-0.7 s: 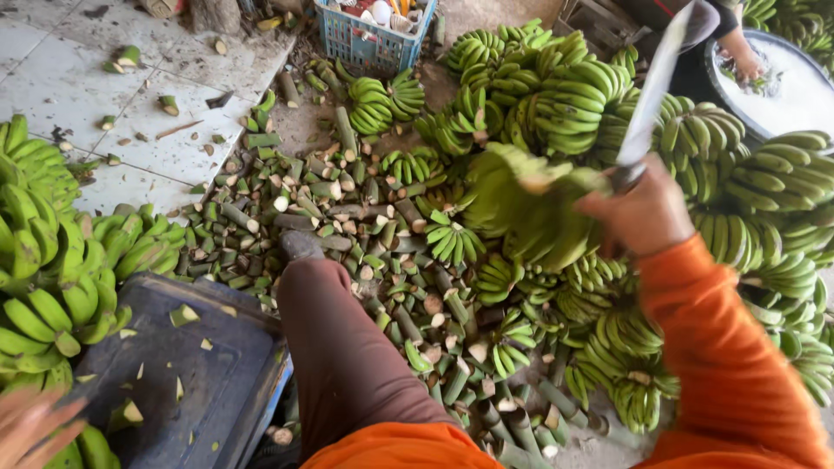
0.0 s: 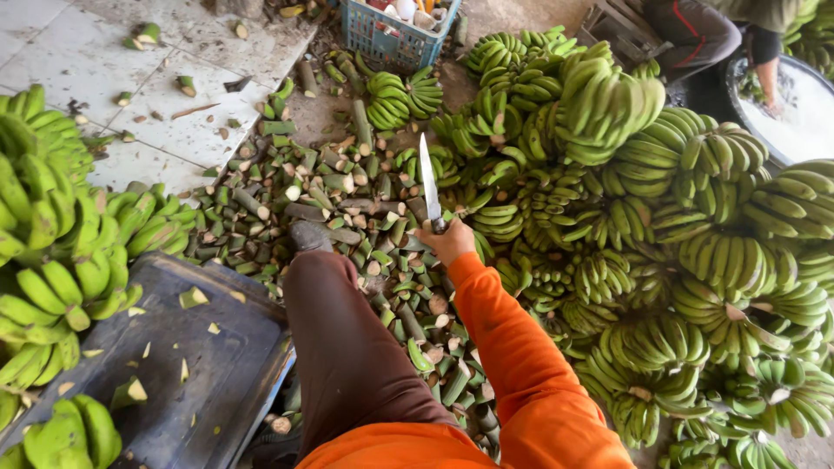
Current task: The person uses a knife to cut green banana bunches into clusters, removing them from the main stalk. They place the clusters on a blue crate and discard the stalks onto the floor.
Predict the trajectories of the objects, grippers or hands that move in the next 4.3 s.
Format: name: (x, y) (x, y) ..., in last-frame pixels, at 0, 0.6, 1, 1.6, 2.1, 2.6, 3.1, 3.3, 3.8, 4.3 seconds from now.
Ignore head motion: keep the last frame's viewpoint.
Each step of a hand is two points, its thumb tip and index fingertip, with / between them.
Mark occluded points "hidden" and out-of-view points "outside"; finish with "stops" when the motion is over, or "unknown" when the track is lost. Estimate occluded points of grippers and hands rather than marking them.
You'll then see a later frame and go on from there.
knife with wooden handle: (430, 189) (223, 308) (336, 225) (355, 209) (336, 208) (341, 207) (348, 190) stops
medium green banana cluster: hidden (450, 162) (450, 162) (438, 148) (422, 173) (667, 59) hidden hidden hidden hidden
small fan-shaped green banana cluster: (472, 229) (472, 229) (472, 229) (472, 229) (472, 229) (472, 229) (472, 229) (471, 209) (499, 140) hidden
left hand: (158, 417)/(147, 402) (270, 347)/(288, 330) (352, 253)/(330, 248) (374, 242)/(344, 228) (363, 246)/(333, 226) (363, 254)/(336, 233) (370, 229)/(344, 210) (370, 229)/(344, 211) (369, 230)/(341, 207) (364, 239)/(339, 218)
right hand: (420, 235)/(443, 234) (285, 350)/(272, 331) (399, 240)/(409, 229) (438, 183)/(442, 173) (455, 154)/(449, 165) (646, 83)/(648, 84) (438, 209)/(458, 208) (446, 207)/(457, 207) (530, 145)/(520, 140) (514, 158)/(507, 151)

